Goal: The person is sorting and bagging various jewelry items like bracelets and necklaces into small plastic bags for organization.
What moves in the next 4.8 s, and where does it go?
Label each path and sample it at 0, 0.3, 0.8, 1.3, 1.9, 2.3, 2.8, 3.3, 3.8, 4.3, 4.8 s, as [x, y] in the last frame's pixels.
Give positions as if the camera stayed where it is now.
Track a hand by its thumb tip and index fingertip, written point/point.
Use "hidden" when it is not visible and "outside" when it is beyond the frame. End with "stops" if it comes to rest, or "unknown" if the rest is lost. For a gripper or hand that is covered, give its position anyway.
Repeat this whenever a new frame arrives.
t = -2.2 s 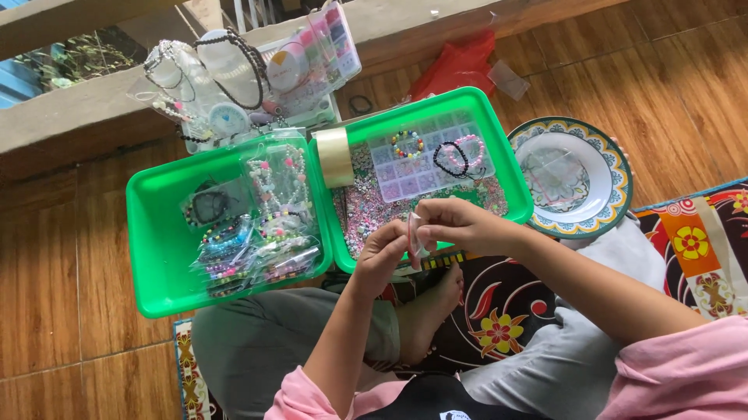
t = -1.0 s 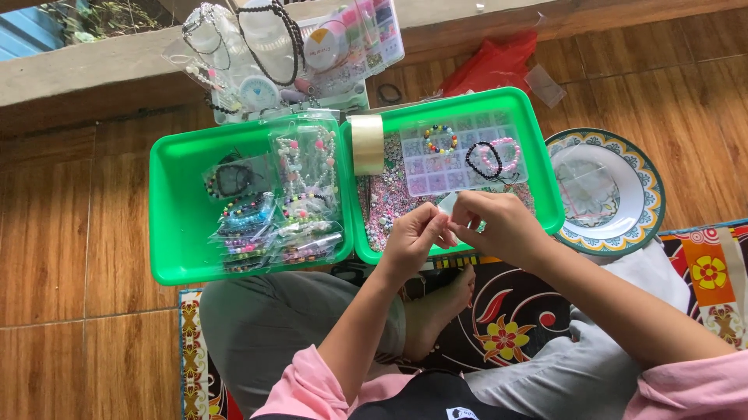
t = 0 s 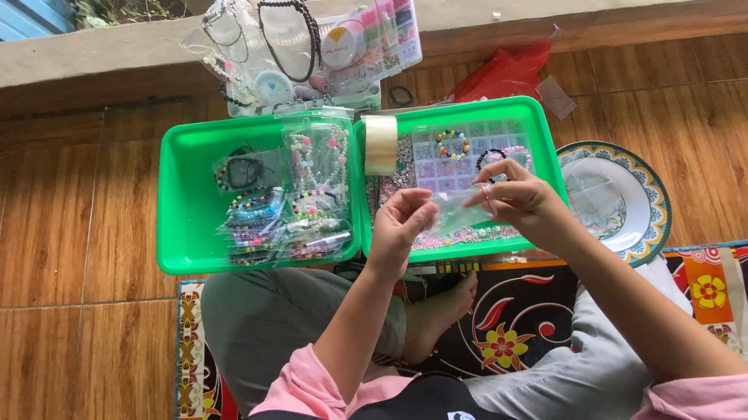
small clear zip bag: [456, 211] [459, 206] [446, 225] [435, 220] [438, 218] stops
black bead bracelet: [492, 165] [492, 165] [492, 165] [492, 165] [480, 182] [483, 190] [481, 181] [483, 192] [459, 194] [459, 207] [438, 222]
left hand: [433, 206]/[429, 193] [429, 203]/[424, 198] [477, 233]/[459, 187] [462, 231]/[443, 193] [463, 233]/[442, 192] [462, 231]/[441, 190] [462, 227]/[441, 187] [473, 227]/[452, 186] [469, 214]/[443, 177] [476, 223]/[451, 180] [471, 215]/[450, 181]
right hand: [487, 204]/[474, 205] [495, 197]/[482, 184] [463, 216]/[443, 211] [476, 190]/[471, 179] [486, 192]/[478, 181] [485, 195]/[484, 185] [494, 174]/[492, 171] [504, 162]/[502, 169] [467, 185]/[463, 185] [474, 204]/[468, 195] [452, 213]/[452, 213]

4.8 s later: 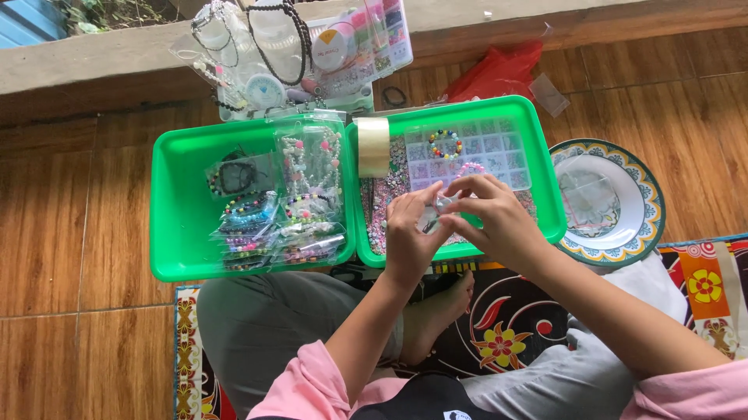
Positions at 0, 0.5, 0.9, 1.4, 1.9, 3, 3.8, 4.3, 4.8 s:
small clear zip bag: [434, 215] [435, 219] [436, 221] [420, 223] [292, 213] [236, 173] stops
black bead bracelet: [431, 222] hidden hidden hidden [283, 218] [226, 176] stops
left hand: [463, 215]/[441, 182] [442, 209]/[438, 209] [442, 213]/[441, 215] [410, 228]/[405, 229] [213, 221]/[214, 220] [227, 202]/[231, 191] [523, 220]/[529, 207] [544, 223]/[555, 213] [539, 217]/[547, 208]
right hand: [444, 214]/[444, 213] [455, 210]/[447, 204] [447, 214]/[446, 184] [430, 220]/[429, 197] [258, 199]/[250, 191] [300, 176]/[287, 168] [615, 186]/[606, 175] [569, 213]/[587, 199] [591, 192]/[593, 196]

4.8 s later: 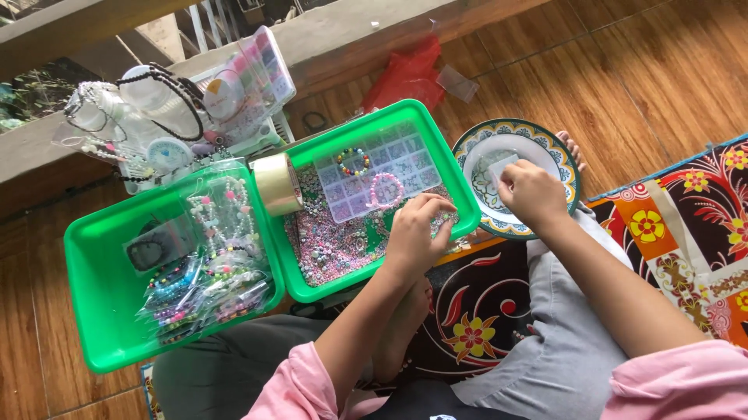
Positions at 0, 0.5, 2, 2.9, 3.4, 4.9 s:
small clear zip bag: [500, 170] [398, 227] [361, 249] [338, 243] [350, 239] [353, 240]
pink bead bracelet: [386, 190] [386, 190] [386, 190] [386, 206] [386, 216] [354, 236]
left hand: [451, 223]/[456, 213] [401, 225]/[402, 228] [383, 258]/[346, 217] [354, 246]/[321, 212] [364, 246]/[334, 210] [368, 241]/[341, 208]
right hand: [504, 182]/[507, 185] [406, 230]/[404, 236] [371, 243]/[378, 242] [390, 215]/[363, 198] [376, 203]/[367, 196] [358, 233]/[345, 228]

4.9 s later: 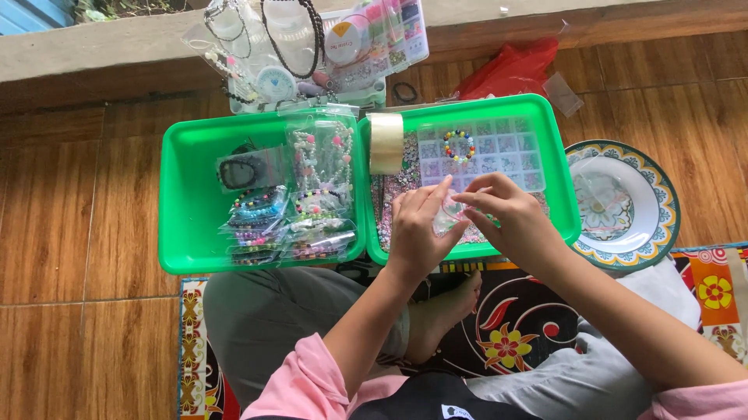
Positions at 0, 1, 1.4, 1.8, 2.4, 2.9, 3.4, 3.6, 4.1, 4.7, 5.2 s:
small clear zip bag: [450, 213] [459, 216] [454, 222] [442, 219] [310, 202] [259, 180] [255, 170] stops
pink bead bracelet: [453, 210] [457, 226] [457, 230] [442, 230] [306, 209] [259, 186] [247, 171] stops
small clear zip bag: hidden hidden hidden hidden hidden hidden hidden hidden hidden [596, 188] [627, 181]
left hand: [471, 219]/[451, 178] [458, 208]/[455, 201] [461, 216]/[457, 214] [444, 214]/[440, 215] [253, 195]/[262, 199] [189, 185]/[200, 185] [244, 194]/[242, 183] [286, 188]/[285, 176] [508, 218]/[517, 202] [575, 223]/[585, 213] [568, 226]/[580, 217]
right hand: [468, 207]/[457, 198] [481, 202]/[474, 202] [469, 212]/[468, 193] [452, 218]/[454, 195] [274, 189]/[273, 164] [229, 162]/[224, 146] [258, 177]/[244, 171] [326, 173]/[311, 170] [626, 183]/[621, 171] [605, 210]/[611, 189] [648, 196]/[644, 186]

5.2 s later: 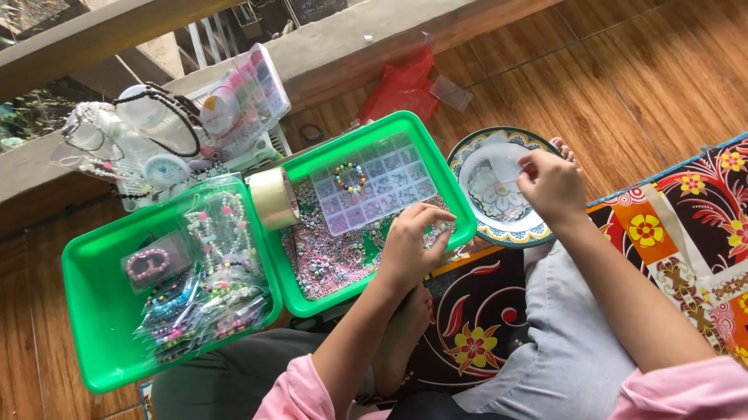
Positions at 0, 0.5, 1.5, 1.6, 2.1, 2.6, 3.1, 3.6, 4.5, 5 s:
small clear zip bag: [506, 166] [388, 195] [341, 232] [348, 229] [341, 243] [338, 239] [336, 252] [337, 253] [329, 262] [331, 261]
multicolored bead bracelet: [349, 177] [349, 177] [387, 198] [390, 207] [369, 249] hidden hidden hidden [334, 256] [336, 251]
left hand: [448, 232]/[455, 220] [406, 230]/[395, 224] [329, 248]/[325, 258] [334, 245]/[323, 250] [349, 247]/[341, 251] [349, 252]/[343, 257] [335, 263]/[336, 254] [368, 258]/[326, 228] [365, 268]/[323, 231] [367, 267]/[322, 232]
right hand: [527, 175]/[521, 166] [405, 222]/[402, 196] [390, 200]/[376, 187] [386, 207]/[374, 194] [353, 268]/[345, 247] [362, 236]/[362, 240] [358, 251]/[365, 251] [363, 248]/[361, 247] [357, 256]/[323, 243] [352, 249]/[314, 236]

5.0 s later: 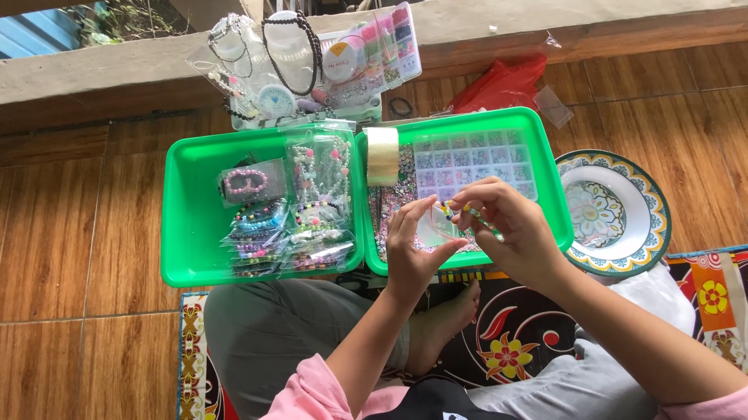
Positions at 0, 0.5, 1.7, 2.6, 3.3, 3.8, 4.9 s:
small clear zip bag: [437, 228] [436, 227] [447, 239] [330, 232] [193, 178] [203, 180] [203, 180]
multicolored bead bracelet: [458, 217] [441, 225] hidden [324, 243] [194, 178] [202, 175] [202, 175]
bagged white and pink bead necklace: [319, 168] [319, 168] [319, 168] [319, 168] [319, 168] [313, 176] [305, 187]
left hand: [470, 243]/[434, 198] [466, 236]/[434, 196] [445, 229]/[443, 234] [331, 233]/[331, 228] [247, 197]/[235, 182] [270, 177]/[246, 148] [282, 194]/[262, 164]
right hand: [473, 220]/[448, 196] [461, 230]/[440, 213] [455, 228]/[454, 228] [374, 216]/[371, 217] [309, 152]/[292, 129] [294, 148]/[279, 130] [307, 192]/[305, 198]

